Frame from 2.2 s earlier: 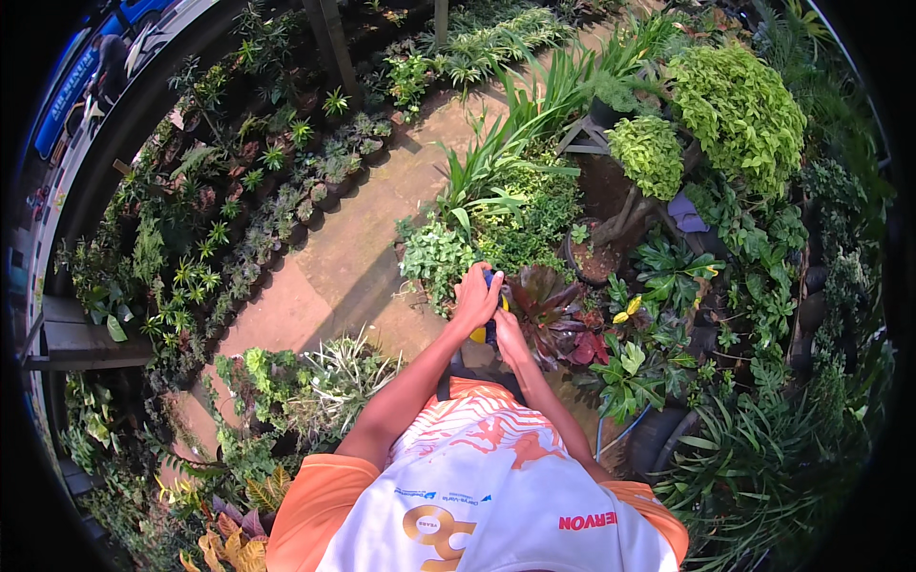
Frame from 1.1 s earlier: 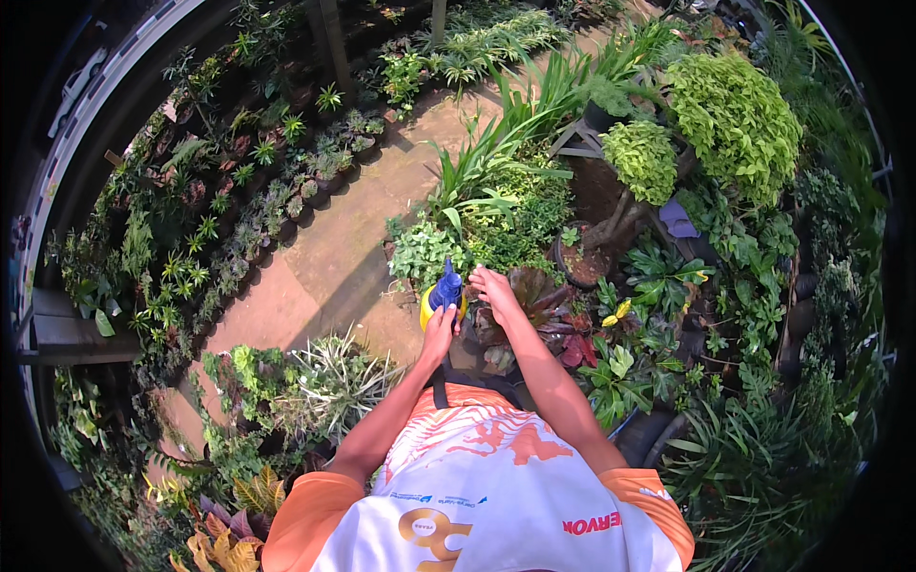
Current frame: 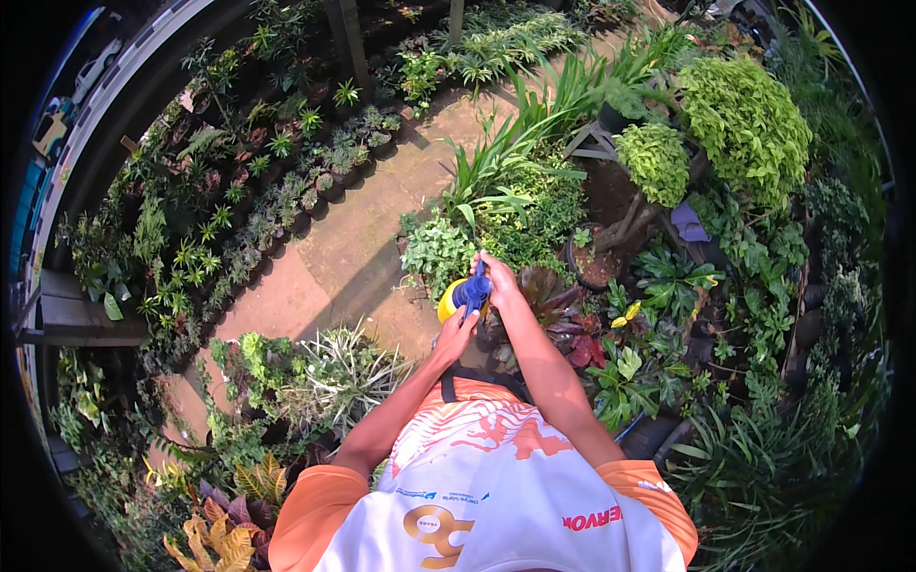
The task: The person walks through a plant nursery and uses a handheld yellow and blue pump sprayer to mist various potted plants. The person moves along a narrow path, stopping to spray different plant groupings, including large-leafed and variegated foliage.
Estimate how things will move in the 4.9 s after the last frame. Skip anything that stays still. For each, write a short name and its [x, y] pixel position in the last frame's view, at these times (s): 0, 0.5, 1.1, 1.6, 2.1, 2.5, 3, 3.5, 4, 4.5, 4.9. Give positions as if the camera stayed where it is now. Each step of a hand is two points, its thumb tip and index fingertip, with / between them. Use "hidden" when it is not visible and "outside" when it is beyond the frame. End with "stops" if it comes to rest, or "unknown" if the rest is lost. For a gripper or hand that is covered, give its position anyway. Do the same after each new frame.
yellow and blue pump sprayer: [467, 297] [463, 299] [456, 307] [455, 304] [457, 300] [453, 300] [450, 299] [447, 302] [448, 297] [449, 293] [450, 301]
left hand: [476, 312]/[477, 321] [469, 312]/[473, 318] [469, 316]/[471, 318] [469, 317]/[470, 317] [469, 313]/[470, 314] [466, 310]/[467, 314] [471, 310]/[463, 309] [465, 311]/[459, 306] stops
right hand: [483, 250]/[474, 257] [480, 254]/[470, 262] [457, 278]/[471, 282] [476, 251]/[485, 274] [461, 262]/[472, 283] [474, 234]/[486, 261] [446, 261]/[455, 279] [453, 260]/[460, 274] [453, 250]/[464, 271] [445, 249]/[459, 269] [446, 261]/[450, 272]

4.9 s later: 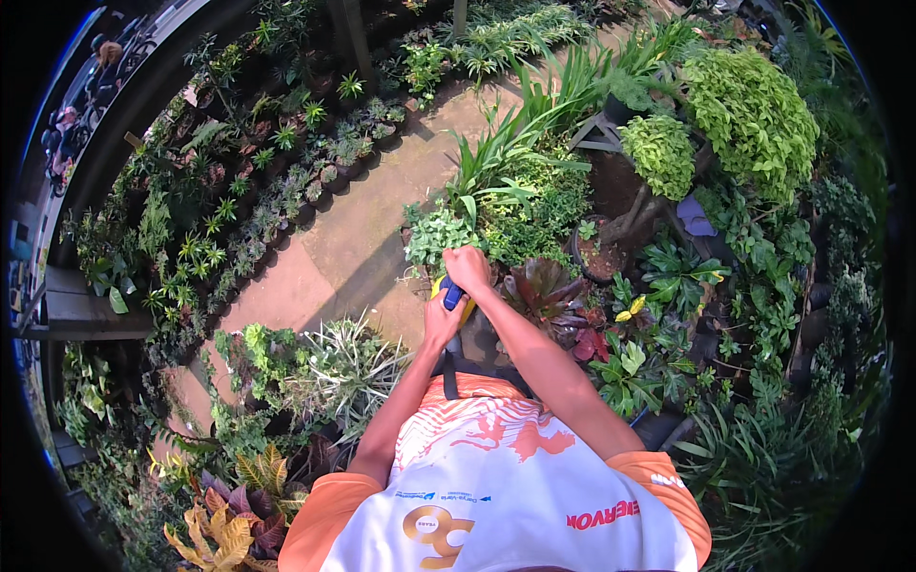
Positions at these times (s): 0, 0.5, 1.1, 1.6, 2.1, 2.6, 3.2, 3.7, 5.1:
yellow and blue pump sprayer: [451, 293] [445, 304] [452, 302] [421, 280] [420, 265] [428, 264] [426, 275] [451, 287] [547, 295]
left hand: [463, 301]/[457, 302] [456, 317]/[461, 317] [465, 314]/[470, 311] [413, 287]/[427, 294] [403, 277]/[411, 283] [407, 268]/[417, 278] [409, 283]/[423, 287] [437, 297]/[449, 300] [538, 309]/[540, 313]
right hand: [447, 253]/[452, 265] [445, 271]/[449, 283] [453, 270]/[461, 284] [409, 279]/[423, 249] [399, 278]/[414, 242] [407, 269]/[423, 239] [457, 235]/[449, 239] [470, 238]/[460, 241] [559, 270]/[561, 282]

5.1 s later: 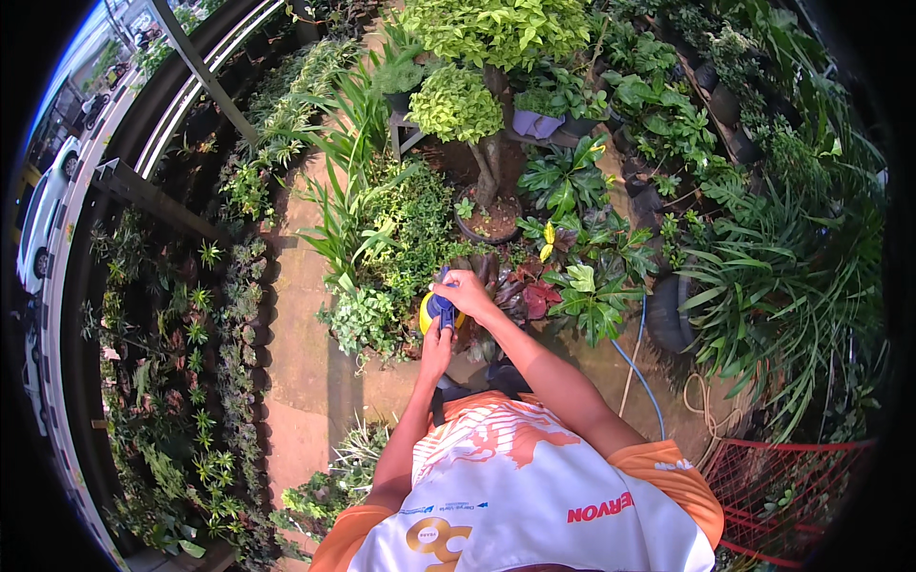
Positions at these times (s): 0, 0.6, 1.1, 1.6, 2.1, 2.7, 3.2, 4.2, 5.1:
yellow and blue pump sprayer: [441, 310] [436, 315] [424, 302] [520, 268] [607, 213] [602, 228] [605, 221] [606, 225] [615, 241]
left hand: [445, 326]/[451, 326] [447, 328]/[451, 327] [435, 322]/[440, 320] [527, 280]/[531, 280] [597, 235]/[599, 236] [600, 245]/[601, 245] [608, 233]/[610, 236] [607, 235]/[604, 235] [616, 254]/[613, 251]
right hand: [431, 286]/[443, 291] [436, 276]/[441, 290] [415, 261]/[430, 279] [519, 227]/[520, 244] [615, 165]/[620, 188] [605, 191]/[604, 209] [609, 190]/[605, 202] [613, 228]/[593, 235] [621, 243]/[602, 247]

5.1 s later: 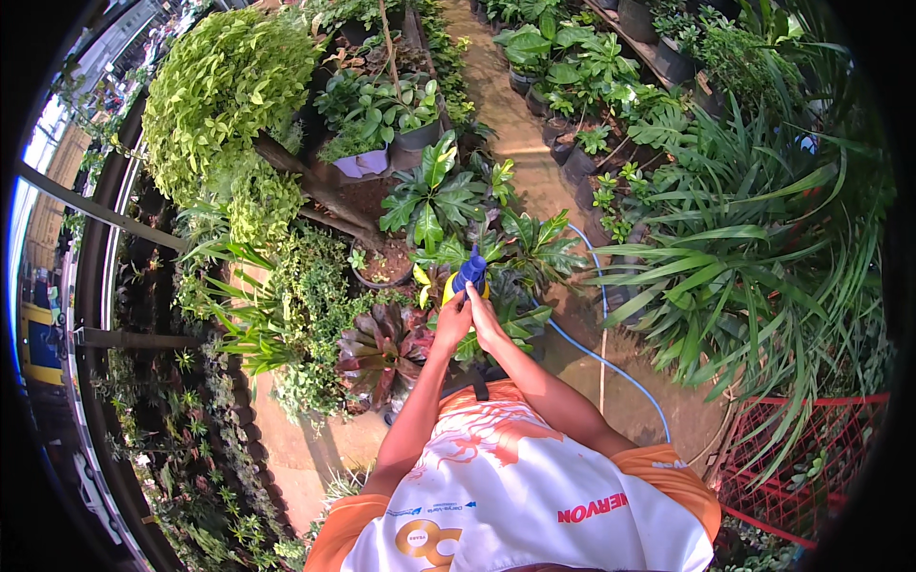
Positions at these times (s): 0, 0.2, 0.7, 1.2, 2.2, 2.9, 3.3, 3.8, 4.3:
yellow and blue pump sprayer: [468, 280] [473, 283] [487, 291] [475, 290] [460, 276] [472, 287] [458, 264] [459, 269] [460, 253]
left hand: [469, 299]/[471, 292] [477, 302]/[475, 295] [471, 314]/[472, 314] [442, 271]/[439, 268] [450, 206]/[439, 210] [469, 263]/[460, 265] [461, 223]/[450, 229] [459, 232]/[450, 243] [450, 192]/[441, 202]
right hand: [470, 285]/[458, 290] [481, 285]/[465, 293] [484, 287]/[474, 301] [472, 289]/[465, 300] [460, 284]/[455, 292] [462, 296]/[459, 306] [452, 252]/[447, 267] [454, 267]/[450, 279] [460, 262]/[454, 267]

